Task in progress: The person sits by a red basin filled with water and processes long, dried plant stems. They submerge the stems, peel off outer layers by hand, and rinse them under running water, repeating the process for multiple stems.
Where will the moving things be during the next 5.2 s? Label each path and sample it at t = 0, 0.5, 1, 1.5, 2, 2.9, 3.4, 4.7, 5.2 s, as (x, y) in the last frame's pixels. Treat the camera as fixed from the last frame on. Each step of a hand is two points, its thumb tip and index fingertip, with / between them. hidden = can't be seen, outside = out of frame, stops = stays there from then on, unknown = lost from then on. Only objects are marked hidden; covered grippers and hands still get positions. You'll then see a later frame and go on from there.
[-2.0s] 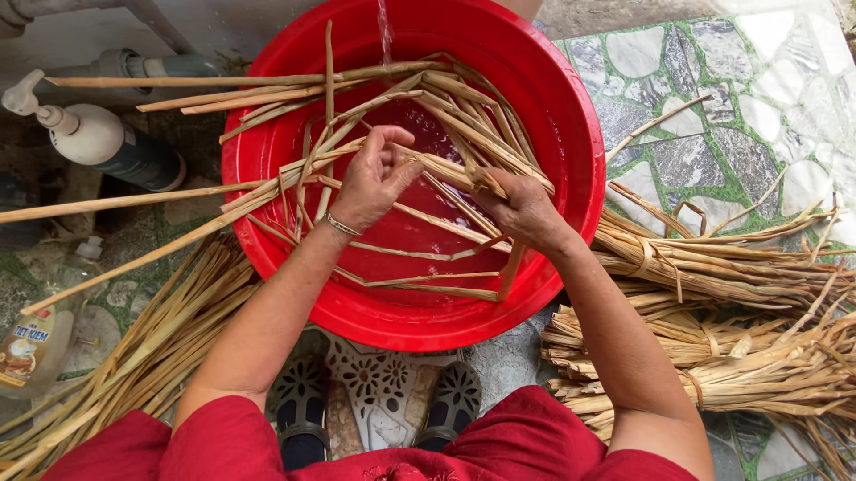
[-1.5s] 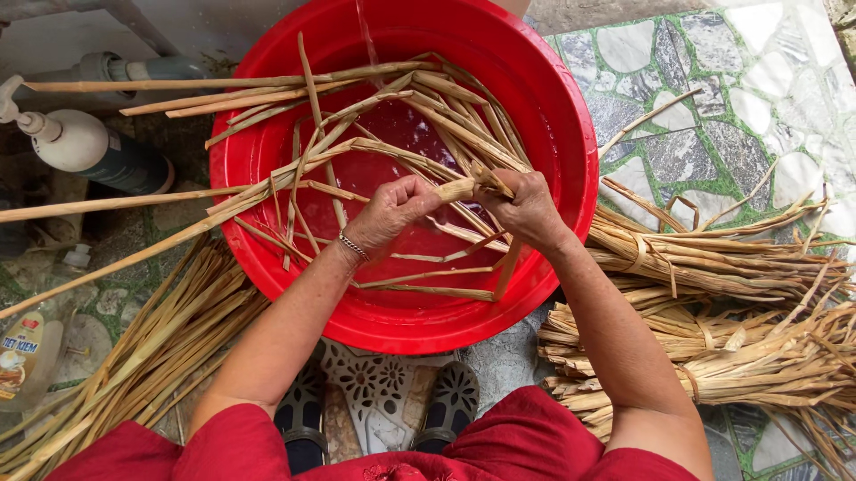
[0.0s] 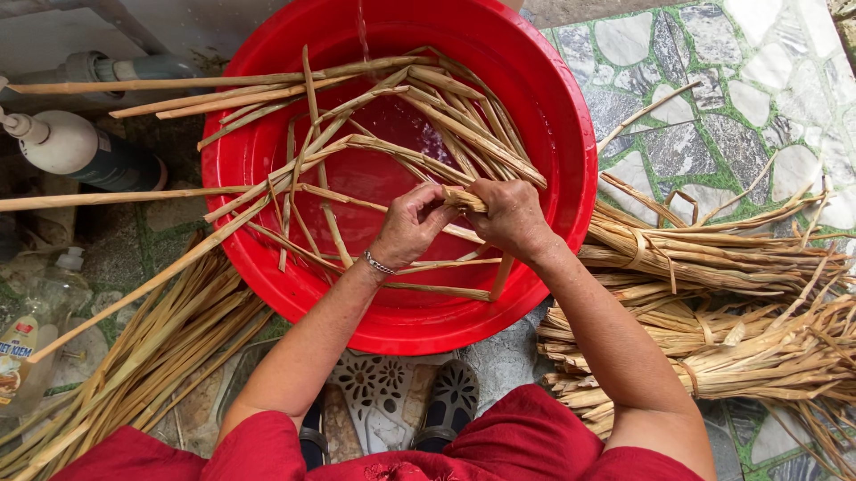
bunch of dried plant stems: (465, 200) (453, 205) (499, 162) (470, 206) (463, 207) (463, 211) (472, 201) (456, 218) (455, 214)
left hand: (455, 210)/(461, 197) (443, 195)/(441, 191) (414, 192)/(421, 187) (438, 210)/(449, 200) (445, 210)/(441, 210) (395, 214)/(409, 181) (419, 234)/(422, 237) (437, 231)/(445, 206) (431, 226)/(435, 214)
right hand: (464, 208)/(473, 201) (449, 208)/(460, 203) (476, 175)/(482, 187) (464, 209)/(464, 198) (455, 208)/(459, 205) (460, 221)/(454, 209) (460, 203)/(465, 200) (449, 218)/(446, 210) (439, 214)/(447, 222)

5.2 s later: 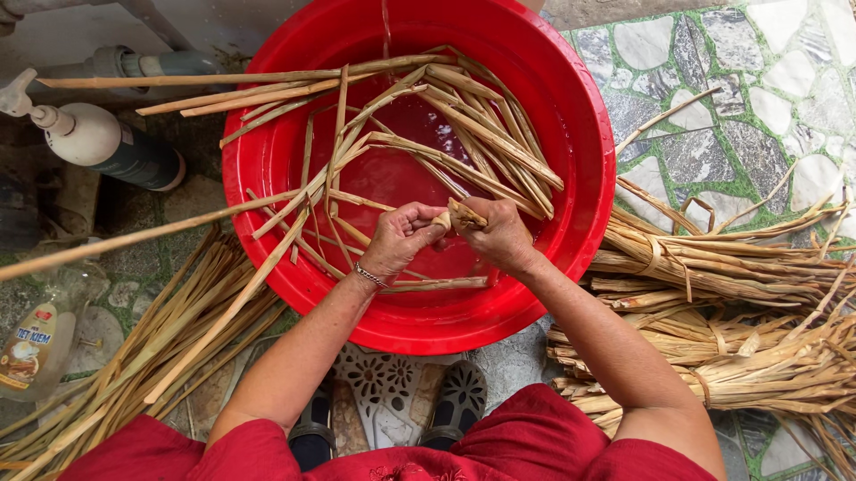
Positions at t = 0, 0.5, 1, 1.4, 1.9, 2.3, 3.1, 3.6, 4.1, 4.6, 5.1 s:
bunch of dried plant stems: (467, 215) (462, 204) (476, 202) (461, 212) (483, 205) (479, 205) (470, 215) (466, 214) (469, 209) (466, 206) (490, 180)
left hand: (442, 226)/(446, 214) (435, 213)/(438, 205) (429, 206)/(435, 192) (436, 220)/(438, 195) (406, 213)/(408, 189) (413, 217)/(410, 223) (440, 222)/(444, 226) (451, 232)/(459, 206) (450, 228)/(456, 214) (445, 208)/(444, 204) (417, 204)/(429, 189)
right hand: (450, 215)/(458, 223) (445, 206)/(456, 215) (470, 181)/(466, 187) (464, 214)/(443, 191) (464, 219)/(464, 226) (468, 206)/(472, 208) (467, 217)/(460, 210) (463, 217)/(459, 211) (455, 213)/(463, 217) (450, 211)/(460, 220) (474, 186)/(470, 190)

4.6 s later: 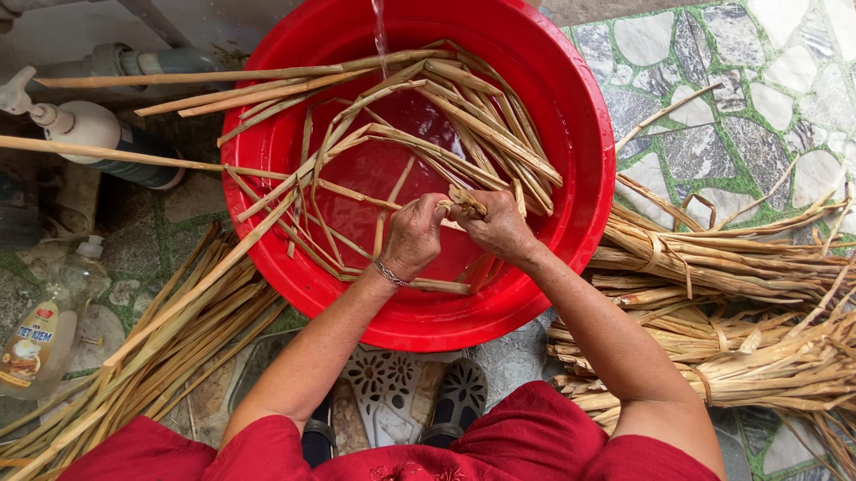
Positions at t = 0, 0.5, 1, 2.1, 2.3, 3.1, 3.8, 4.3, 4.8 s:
bunch of dried plant stems: (467, 203) (490, 177) (453, 191) (507, 136) (529, 117) (680, 51) (722, 126) (749, 155) (523, 130)
pale thick dried stem: hidden hidden (541, 200) (452, 55) (523, 66) (583, 117) (590, 195) (597, 218) (496, 139)
left hand: (446, 206)/(445, 201) (417, 202)/(430, 187) (412, 187)/(420, 168) (407, 91)/(435, 85) (462, 114)/(462, 115) (531, 174)/(526, 196) (474, 272)/(467, 282) (444, 288)/(439, 299) (473, 190)/(475, 205)
right hand: (451, 208)/(461, 217) (474, 183)/(471, 188) (446, 194)/(441, 184) (487, 113)/(461, 113) (513, 93)/(483, 81) (671, 22)/(657, 23) (736, 100)/(738, 92) (779, 122)/(780, 114) (513, 106)/(494, 125)

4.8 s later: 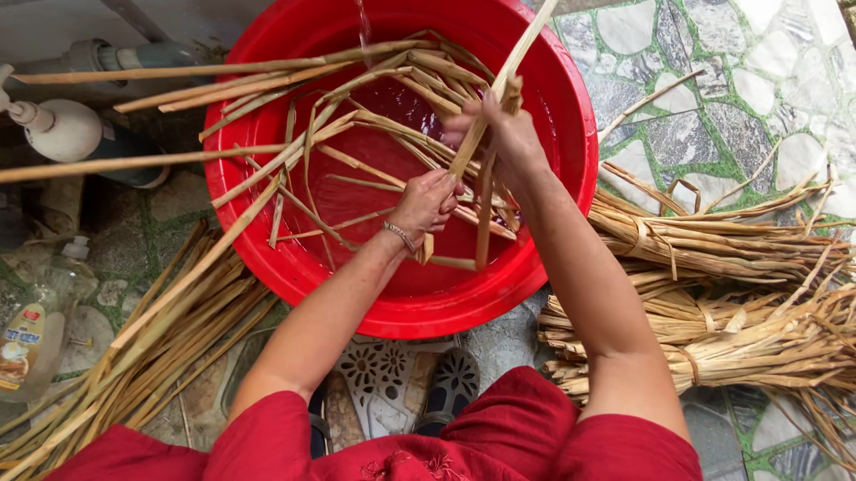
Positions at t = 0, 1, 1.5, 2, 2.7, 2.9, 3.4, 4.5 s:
bunch of dried plant stems: (506, 118) (541, 93) (559, 108) (424, 181) (510, 195) (515, 216) (496, 216) (593, 116)
pale thick dried stem: (479, 127) (494, 165) (505, 160) (516, 117) hidden hidden hidden hidden
long tan dried stem: (160, 160) (160, 160) (160, 160) (160, 160) (160, 160) (160, 160) (160, 160) (286, 164)
left hand: (457, 179)/(459, 194) (460, 235)/(465, 246) (445, 224)/(448, 209) (383, 159)/(383, 146) (386, 226)/(358, 185) (411, 260)/(392, 235) (446, 226)/(442, 226) (525, 176)/(518, 183)
right hand: (494, 94)/(476, 113) (538, 79)/(520, 99) (554, 80)/(521, 98) (429, 184)/(409, 149) (650, 99)/(591, 159) (519, 169)/(494, 192) (478, 205)/(464, 212) (627, 52)/(609, 71)

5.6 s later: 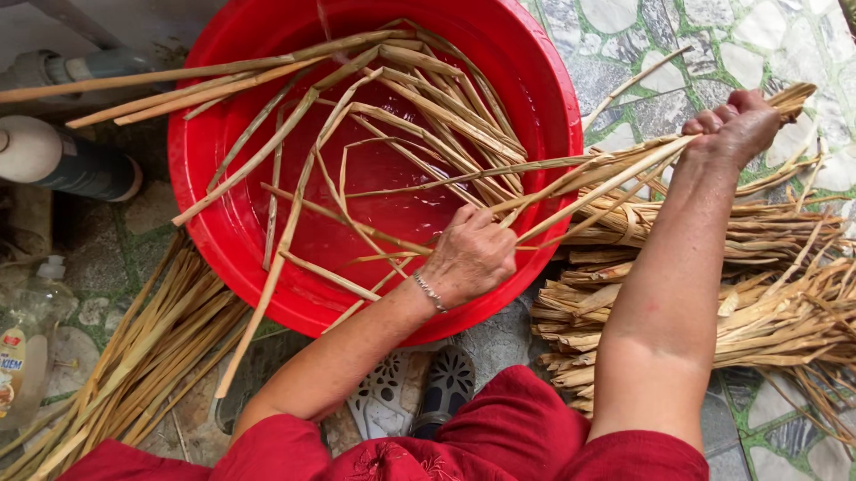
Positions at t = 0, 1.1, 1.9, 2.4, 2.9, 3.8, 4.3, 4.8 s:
bunch of dried plant stems: (689, 140) (476, 224) (535, 152) (608, 117) (658, 138) (488, 229) (504, 218) (518, 168)
long bent dried stem: (272, 281) (272, 281) (272, 281) (272, 281) (272, 281) (272, 281) (237, 208) (196, 156)
left hand: (503, 255)/(495, 256) (439, 222)/(434, 216) (495, 168)/(491, 173) (509, 197)/(499, 206) (468, 260)/(461, 261) (445, 169)/(456, 162) (425, 190)/(417, 194) (472, 162)/(475, 161)
right hand: (746, 98)/(748, 111) (459, 204)/(458, 227) (527, 121)/(505, 128) (616, 79)/(613, 83) (717, 101)/(699, 102) (479, 206)/(467, 226) (489, 198)/(475, 203) (510, 145)/(490, 131)

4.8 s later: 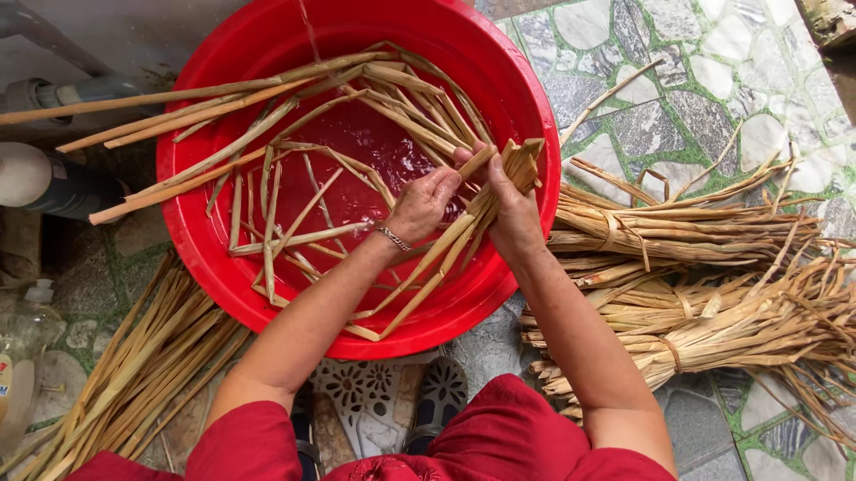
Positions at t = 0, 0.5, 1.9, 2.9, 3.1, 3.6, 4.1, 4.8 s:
bunch of dried plant stems: (506, 180) (547, 146) (658, 115) (493, 186) (485, 191) (475, 192) (487, 205) (462, 217)
long bent dried stem: (181, 188) hidden (489, 166) (388, 190) (389, 190) (387, 202) (396, 224) hidden
left hand: (461, 176)/(463, 175) (499, 171)/(493, 167) (449, 203)/(454, 216) (376, 163)/(375, 149) (374, 162)/(373, 150) (388, 205)/(388, 210) (407, 219)/(406, 217) (449, 245)/(447, 208)
right hand: (497, 159)/(477, 145) (549, 114)/(535, 120) (669, 55)/(658, 60) (477, 200)/(477, 200) (466, 205)/(460, 197) (461, 189)/(466, 188) (461, 206)/(470, 202) (450, 217)/(448, 199)

